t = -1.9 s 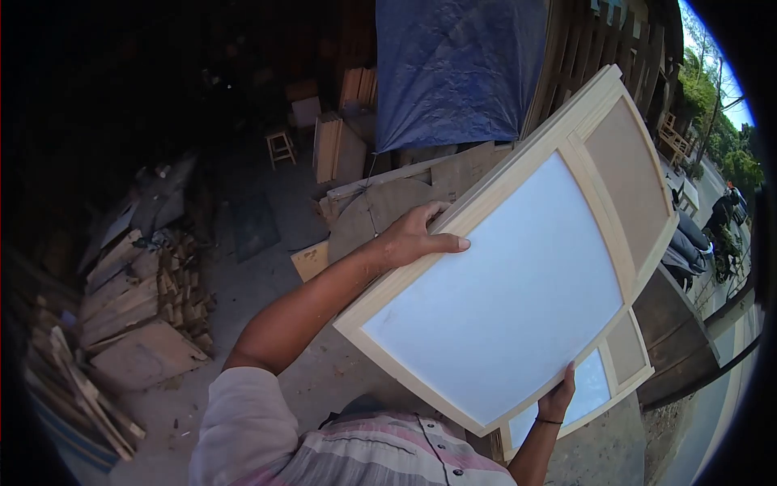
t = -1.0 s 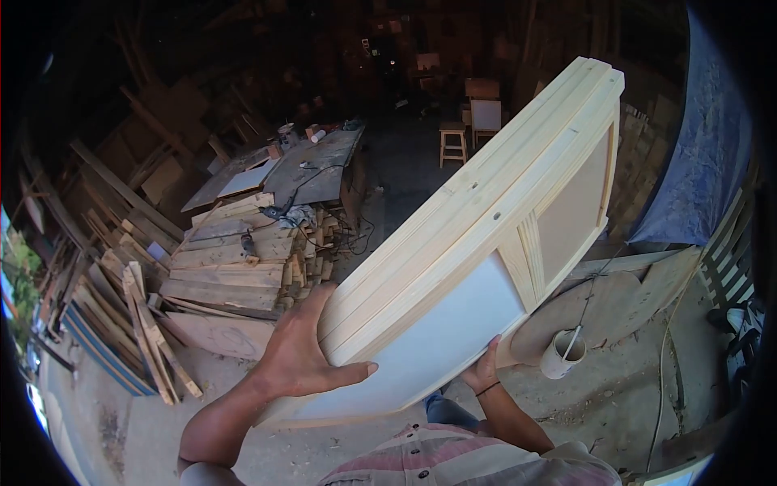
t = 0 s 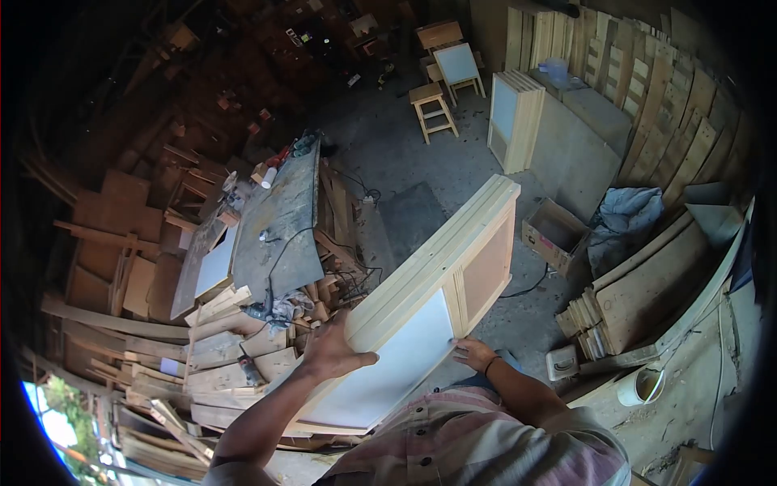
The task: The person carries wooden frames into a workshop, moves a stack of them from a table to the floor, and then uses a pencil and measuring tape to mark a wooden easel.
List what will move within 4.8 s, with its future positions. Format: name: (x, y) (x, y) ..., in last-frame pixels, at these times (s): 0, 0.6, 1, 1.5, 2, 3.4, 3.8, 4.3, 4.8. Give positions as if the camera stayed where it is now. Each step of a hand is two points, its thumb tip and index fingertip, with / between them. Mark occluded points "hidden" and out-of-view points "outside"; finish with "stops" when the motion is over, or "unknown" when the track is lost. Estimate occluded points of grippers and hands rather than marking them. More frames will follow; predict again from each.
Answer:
stack of wooden whiteboard frames: (419, 310) (443, 237) (446, 189) (466, 123) (492, 107) (472, 114) (476, 117) stops
left hand: (375, 358)/(347, 316) (436, 196)/(423, 181) (420, 146)/(410, 131) (388, 115)/(378, 103) (434, 65)/(439, 59) (473, 70)/(483, 69) (475, 78)/(486, 77) stops
right hand: (456, 341)/(454, 336) (458, 198)/(436, 173) (441, 138)/(428, 126) (450, 72)/(447, 59) (482, 58)/(487, 49) (486, 100)/(498, 101) (490, 102)/(501, 103) stops

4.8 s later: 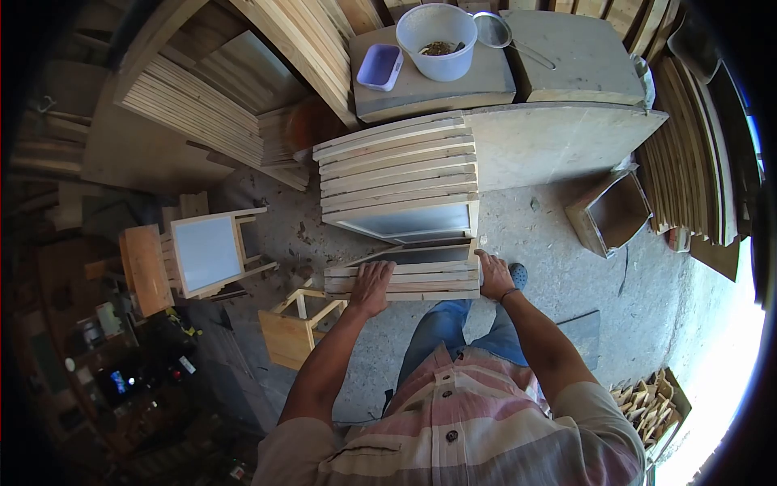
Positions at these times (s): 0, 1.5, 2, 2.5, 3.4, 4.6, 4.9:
stack of wooden whiteboard frames: (404, 275) (413, 226) stops
left hand: (388, 298)/(392, 263) (630, 375)/(632, 359) (678, 351)/(676, 340) (730, 319)/(729, 309) unknown
right hand: (476, 278)/(479, 251) (606, 422)/(604, 417) (650, 420)/(648, 419) (688, 394)/(685, 394) unknown

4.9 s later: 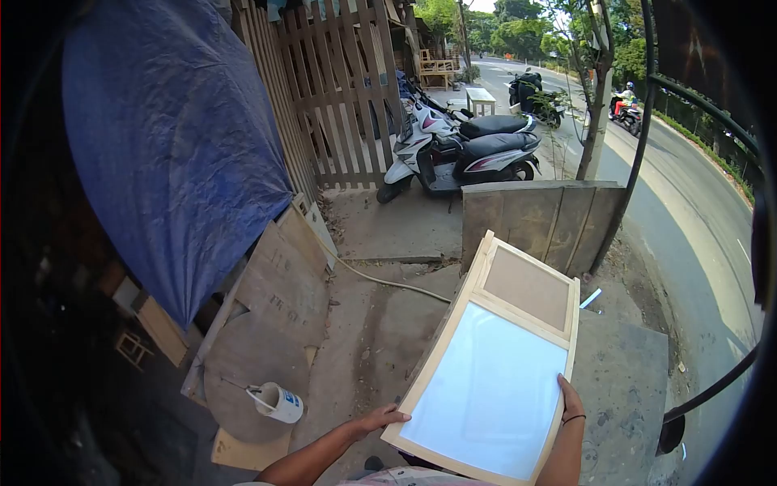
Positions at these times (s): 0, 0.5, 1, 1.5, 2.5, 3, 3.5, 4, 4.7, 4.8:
stack of wooden whiteboard frames: (498, 358) (480, 361) (244, 397) (114, 443) (83, 416) (90, 378) (109, 365) (111, 342) (138, 322) (141, 320)
left hand: (407, 416)/(406, 414) (381, 435)/(386, 431) outside unknown
right hand: (559, 375)/(550, 380) (548, 379)/(538, 384) (333, 462)/(323, 421) (132, 454)/(137, 439) (85, 414)/(84, 411) (97, 387)/(96, 388) (112, 380)/(107, 385) (126, 350)/(126, 354) (122, 306)/(126, 297) (124, 305)/(128, 296)

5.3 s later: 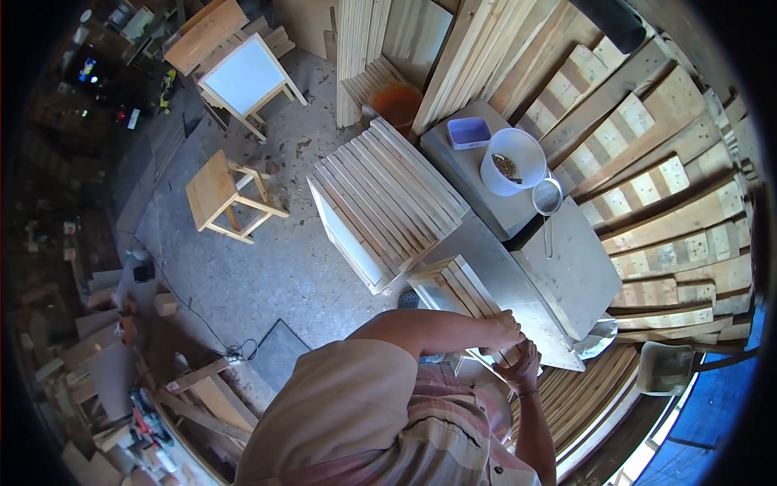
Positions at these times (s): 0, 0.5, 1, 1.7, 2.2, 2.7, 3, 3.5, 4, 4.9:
stack of wooden whiteboard frames: (467, 304) (473, 291) (473, 277) (478, 288) (480, 291) (463, 297) stops
left hand: (494, 345)/(512, 336) (503, 318)/(518, 310) (498, 301)/(524, 288) (389, 336)/(391, 315) (326, 397)/(315, 387) (305, 374)/(298, 362) (228, 342)/(224, 334) (207, 301)/(206, 301) (206, 261)/(208, 268) (225, 174)/(231, 185)
right hand: (494, 368)/(519, 341) (501, 338)/(524, 314) (505, 321)/(527, 295) (510, 326)/(535, 291) (519, 321)/(542, 290) (427, 361)/(435, 347) (382, 337)/(388, 329) (290, 235)/(301, 228) (242, 157)/(244, 144) (219, 86)/(218, 80)

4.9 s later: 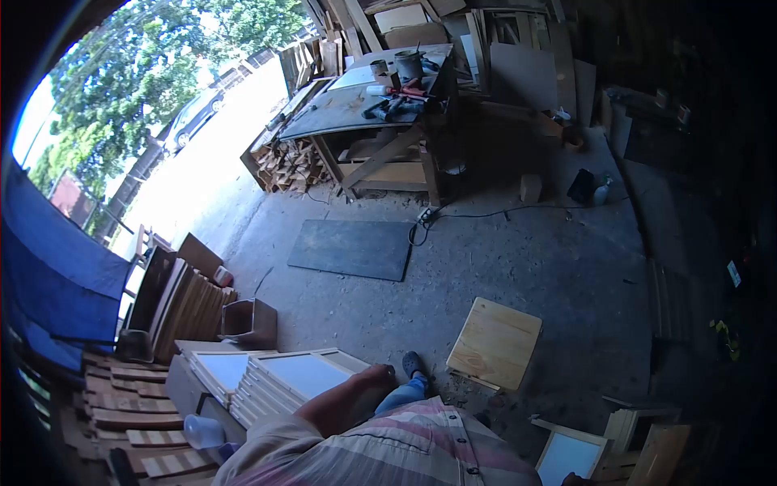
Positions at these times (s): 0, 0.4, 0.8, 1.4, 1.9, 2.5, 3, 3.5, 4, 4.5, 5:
small folding whiteboard easel: (568, 457) (568, 457) (580, 433) (479, 179) (297, 158) (262, 119) (258, 76) (298, 65) (327, 74) (323, 60) (316, 59)
left hand: (397, 380)/(393, 373) (396, 388)/(395, 378) (374, 366)/(373, 359) (300, 281)/(301, 282) (257, 174)/(245, 163) (231, 130)/(228, 129) (250, 72)/(243, 75) (298, 45)/(294, 50) (326, 51)/(322, 54) (324, 51)/(322, 55) (311, 56)/(312, 59)
right hand: (572, 456)/(585, 459) (549, 456)/(567, 458) (587, 431)/(609, 430) (446, 165)/(468, 140) (301, 115)/(311, 109) (276, 93)/(276, 91) (312, 96)/(315, 99) (343, 101)/(345, 104) (347, 97)/(349, 99) (313, 62)/(321, 61) (315, 57)/(321, 60)

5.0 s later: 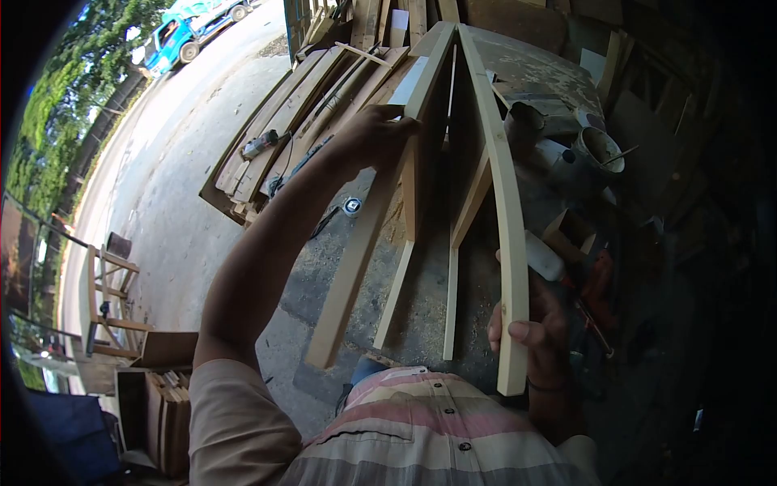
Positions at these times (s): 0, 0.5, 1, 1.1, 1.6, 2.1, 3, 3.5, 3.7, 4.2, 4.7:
small folding whiteboard easel: (449, 170) (428, 169) stops
tape measure: (352, 205) (352, 205) (352, 205) (353, 207) (370, 267) (392, 341) (453, 362) (446, 351) (456, 313) (463, 299) (461, 299)
blue pencil: (545, 292) (545, 292) (545, 292) (536, 289) (547, 357) (425, 358) (451, 388) (453, 390) (466, 389) (476, 377) (502, 371)
left hand: (420, 125)/(413, 130) (342, 116)/(337, 105) (335, 202)/(331, 186) (346, 219)/(348, 194) (349, 212)/(354, 201) (399, 328)/(413, 334) (431, 384)/(466, 366) (443, 367)/(458, 358) (461, 330)/(468, 317) (468, 316)/(478, 302) (467, 318)/(479, 301)
right hand: (512, 330)/(501, 258) (562, 318)/(532, 274) (539, 293)/(545, 284) (540, 294)/(544, 289) (557, 346)/(560, 344) (412, 350)/(412, 359) (437, 380)/(440, 376) (446, 375)/(446, 378) (468, 372)/(462, 379) (470, 358)/(466, 363) (521, 368)/(496, 357)

